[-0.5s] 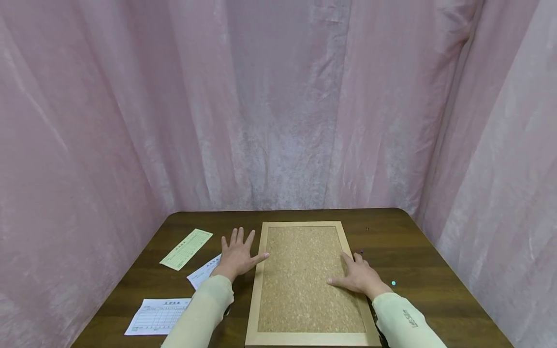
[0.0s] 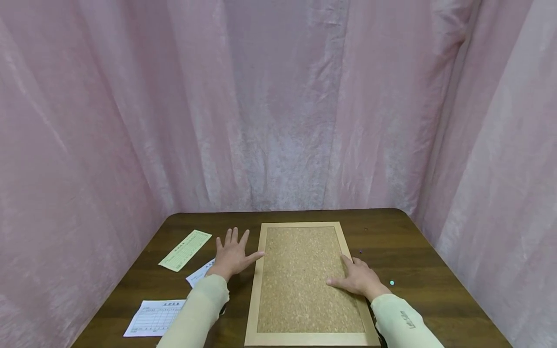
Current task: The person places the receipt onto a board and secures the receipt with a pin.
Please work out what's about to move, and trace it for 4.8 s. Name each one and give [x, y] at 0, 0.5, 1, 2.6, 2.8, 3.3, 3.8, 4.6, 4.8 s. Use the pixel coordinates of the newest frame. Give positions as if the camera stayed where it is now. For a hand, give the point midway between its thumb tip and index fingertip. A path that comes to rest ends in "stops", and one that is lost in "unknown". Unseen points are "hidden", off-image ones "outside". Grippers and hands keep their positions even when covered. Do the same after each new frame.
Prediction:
left hand: [253, 240] [234, 231] [211, 222] [152, 227] [149, 231] [149, 241] [154, 249] [158, 254] [158, 255]

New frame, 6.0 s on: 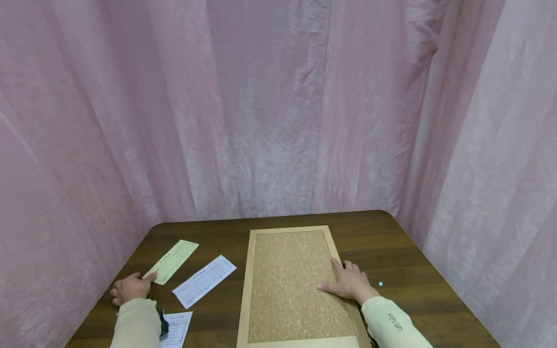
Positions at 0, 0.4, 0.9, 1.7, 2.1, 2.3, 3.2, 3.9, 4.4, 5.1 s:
light green paper receipt: [171, 262] [171, 262] [171, 262] [172, 263] [173, 261] [174, 261] [174, 264] [174, 260] [180, 248] [196, 233]
left hand: [146, 273] [147, 275] [147, 276] [148, 277] [150, 276] [150, 277] [145, 270] [145, 261] [151, 250] [168, 235]

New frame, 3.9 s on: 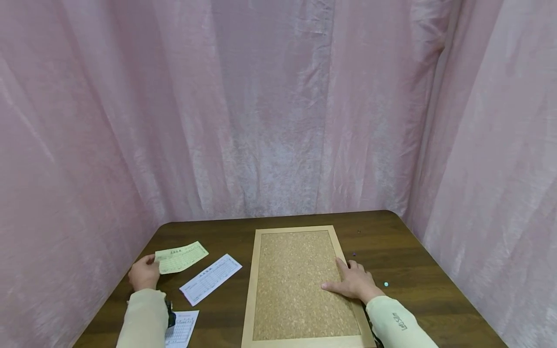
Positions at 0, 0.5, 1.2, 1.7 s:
light green paper receipt: [181, 258] [187, 246] [203, 232] hidden
left hand: [153, 259] [159, 249] [176, 234] unknown

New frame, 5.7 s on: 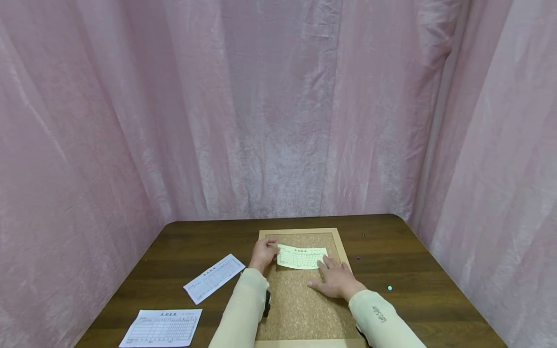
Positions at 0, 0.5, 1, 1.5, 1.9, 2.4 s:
left hand: [276, 245] [274, 243] [277, 250] [279, 256] unknown

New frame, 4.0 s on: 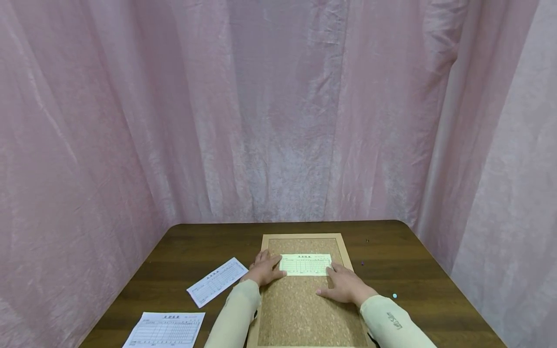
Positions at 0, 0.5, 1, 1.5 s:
right hand: [319, 279] [324, 273] [331, 260] [345, 245]

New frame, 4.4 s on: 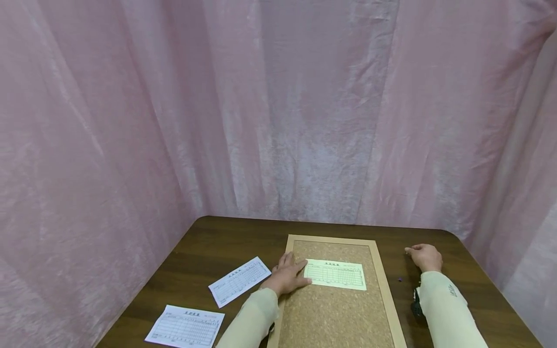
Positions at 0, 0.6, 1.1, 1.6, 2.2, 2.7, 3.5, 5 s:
small red push pin: [406, 252] [405, 252] [405, 252] [408, 251] [412, 249] [415, 254] [409, 263] [393, 256]

